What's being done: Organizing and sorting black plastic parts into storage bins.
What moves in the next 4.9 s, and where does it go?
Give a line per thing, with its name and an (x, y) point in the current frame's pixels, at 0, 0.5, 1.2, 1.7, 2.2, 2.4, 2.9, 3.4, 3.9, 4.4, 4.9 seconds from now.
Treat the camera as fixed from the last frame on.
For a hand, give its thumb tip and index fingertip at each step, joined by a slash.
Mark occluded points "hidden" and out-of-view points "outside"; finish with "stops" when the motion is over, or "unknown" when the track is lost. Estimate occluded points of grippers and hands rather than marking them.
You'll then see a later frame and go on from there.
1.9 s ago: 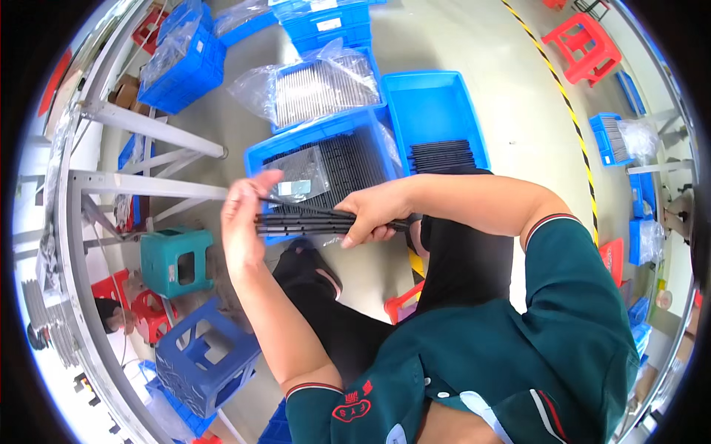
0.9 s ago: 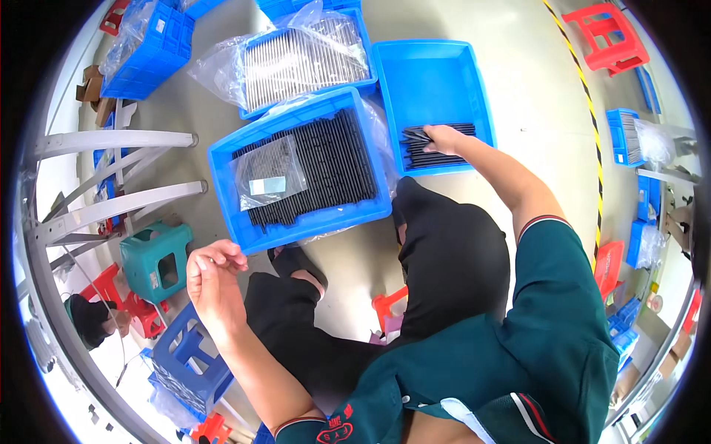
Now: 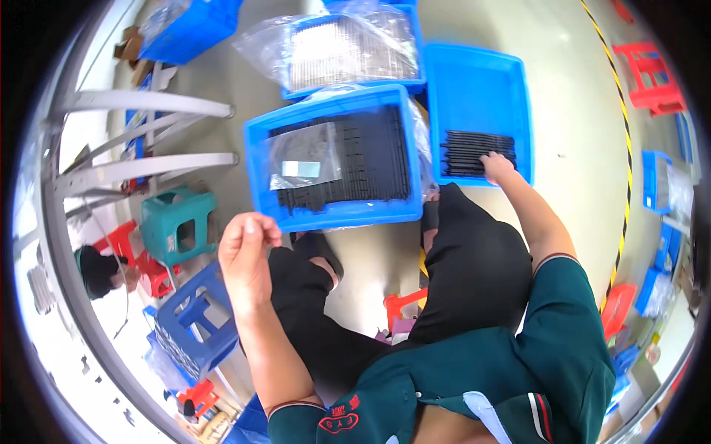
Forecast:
bundle of black plastic rods: hidden hidden hidden hidden (391, 133) (389, 134) (389, 146) (368, 153) (296, 127) (287, 220) (281, 233)
left hand: (251, 220)/(266, 223) (235, 230)/(254, 234) (209, 246)/(232, 252) (210, 253)/(230, 259) (217, 253)/(234, 257) (211, 252)/(230, 261) (216, 242)/(237, 252) (220, 228)/(236, 237) (207, 213)/(225, 221) (184, 239)/(195, 236) (195, 253)/(207, 255)
right hand: (490, 171)/(484, 162) (405, 108)/(412, 108) (381, 169)/(397, 140) (381, 169)/(395, 137) (395, 154)/(405, 139) (393, 153)/(405, 143) (378, 154)/(384, 155) (363, 169)/(370, 172) (312, 159)/(338, 164) (322, 245)/(339, 240) (330, 245)/(343, 228)

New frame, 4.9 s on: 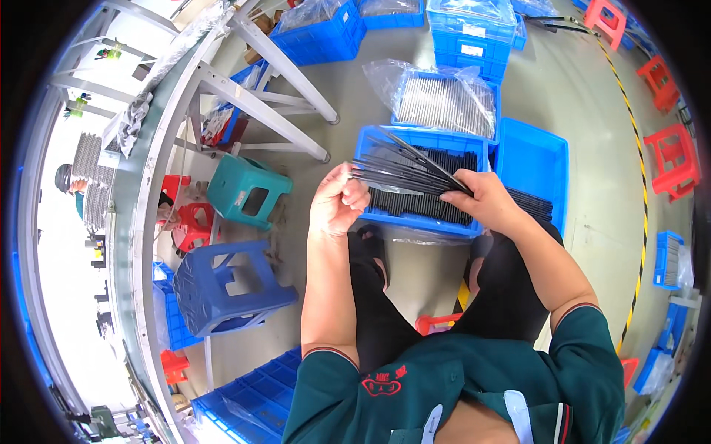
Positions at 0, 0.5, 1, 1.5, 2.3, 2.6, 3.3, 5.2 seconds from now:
bundle of black plastic rods: (420, 175) (426, 174) (425, 175) (420, 179) (422, 182) (417, 192) (419, 196) (417, 201)
left hand: (340, 166)/(351, 172) (361, 174)/(362, 169) (342, 175)/(340, 169) (351, 176)/(350, 172) (347, 173)/(350, 172) (352, 175)/(355, 173) (366, 186)/(367, 179) (358, 181)/(357, 179)
right hand: (446, 198)/(455, 191) (447, 193)/(455, 192) (447, 194)/(459, 196) (446, 196)/(455, 194) (448, 194)/(461, 194) (441, 204)/(452, 206) (442, 208)/(453, 210) (439, 212)/(454, 209)

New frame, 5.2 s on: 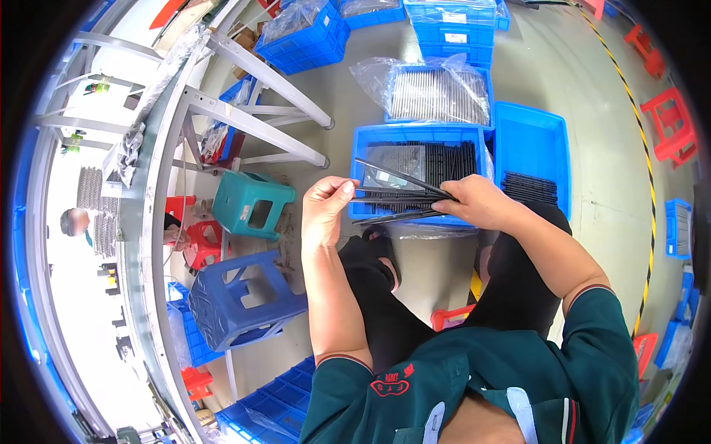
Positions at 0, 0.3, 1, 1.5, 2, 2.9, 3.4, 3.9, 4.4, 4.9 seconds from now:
bundle of black plastic rods: (413, 198) (414, 195) (416, 209) (421, 218) (416, 214) (417, 214) (420, 206) (422, 204) (509, 141) (527, 184)
left hand: (352, 185)/(351, 183) (365, 182)/(363, 181) (354, 182)/(356, 180) (361, 195)/(360, 188) (348, 188)/(360, 190) (364, 189)/(369, 183) (319, 173)/(330, 176) (346, 148)/(364, 158) (361, 148)/(376, 159) (355, 167)/(369, 180)
right hand: (436, 207)/(452, 202) (437, 203)/(453, 198) (439, 220)/(455, 215) (447, 224)/(459, 218) (444, 221)/(456, 212) (444, 221)/(458, 214) (446, 218)/(451, 206) (447, 234)/(449, 221) (484, 145)/(496, 145) (516, 189)/(523, 185)

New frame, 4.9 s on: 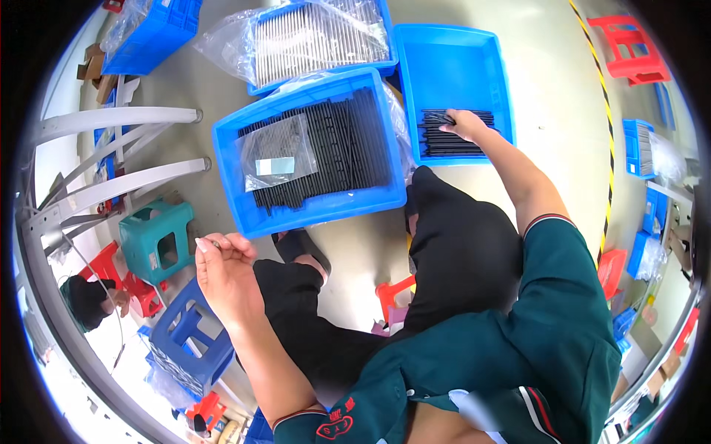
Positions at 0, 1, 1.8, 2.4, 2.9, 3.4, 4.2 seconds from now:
left hand: (198, 241)/(224, 246) (197, 255)/(224, 258) (187, 269)/(214, 276) (188, 270)/(215, 278) (188, 270)/(216, 278) (189, 270)/(217, 278) (186, 263)/(214, 272)
right hand: (441, 129)/(450, 121) (465, 137)/(462, 126) (364, 94)/(369, 90) (361, 102)/(367, 91) (365, 103)/(369, 96) (361, 99)/(365, 90) (367, 137)/(377, 127)

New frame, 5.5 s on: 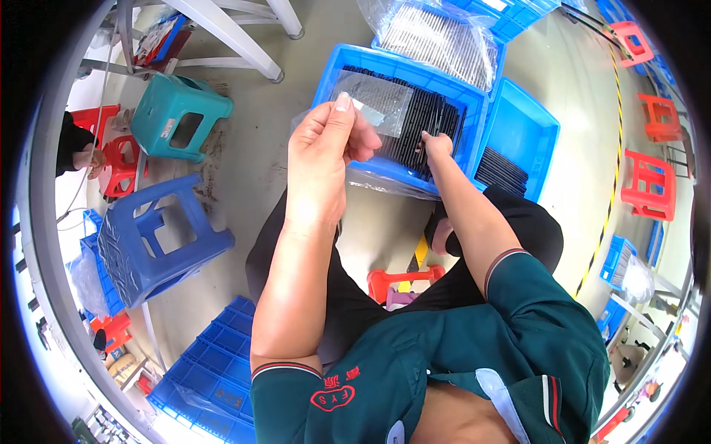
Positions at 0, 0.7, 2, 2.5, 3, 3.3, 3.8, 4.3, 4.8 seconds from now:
bundle of black plastic rods: (433, 135) (429, 140) (430, 129) (429, 125) (434, 124) (443, 119) (444, 115) (437, 121) (440, 128)
left hand: (342, 98)/(361, 127) (330, 101)/(352, 129) (312, 81)/(333, 83) (323, 86)/(327, 80) (324, 96)/(338, 94) (340, 95)/(356, 93) (354, 107)/(358, 104) (357, 107)/(357, 102) (349, 105)/(360, 103)
right hand: (419, 131)/(426, 134) (425, 131)/(426, 138) (442, 163)/(454, 167) (438, 158)/(447, 161) (450, 154)/(462, 145) (456, 151)/(466, 143) (457, 142)/(465, 145) (451, 149)/(465, 146) (451, 150)/(467, 146)

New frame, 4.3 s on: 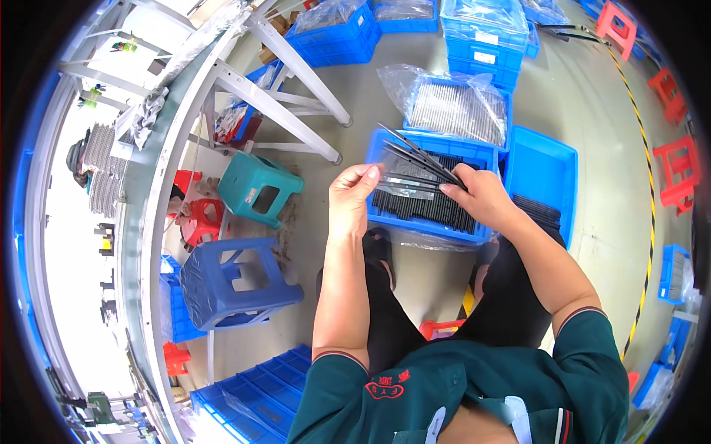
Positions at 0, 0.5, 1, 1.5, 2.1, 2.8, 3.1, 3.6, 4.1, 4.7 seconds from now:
bundle of black plastic rods: (430, 170) (430, 174) (429, 178) (429, 176) (432, 177) (427, 190) stops
left hand: (375, 170)/(376, 167) (367, 168)/(374, 166) (368, 176)/(376, 179) (367, 173)/(374, 174) (392, 184)/(390, 174) (371, 175)/(373, 168) (376, 184)/(377, 175) (368, 182)/(377, 182) (380, 185)/(381, 176) (374, 184)/(376, 180)
right hand: (445, 187)/(460, 185) (444, 188)/(460, 184) (446, 192)/(460, 185) (446, 190)/(460, 183) (446, 188)/(460, 184) (445, 205)/(454, 212) (446, 207)/(457, 214) (447, 206)/(457, 214) (445, 195)/(455, 210) (445, 193)/(455, 206)

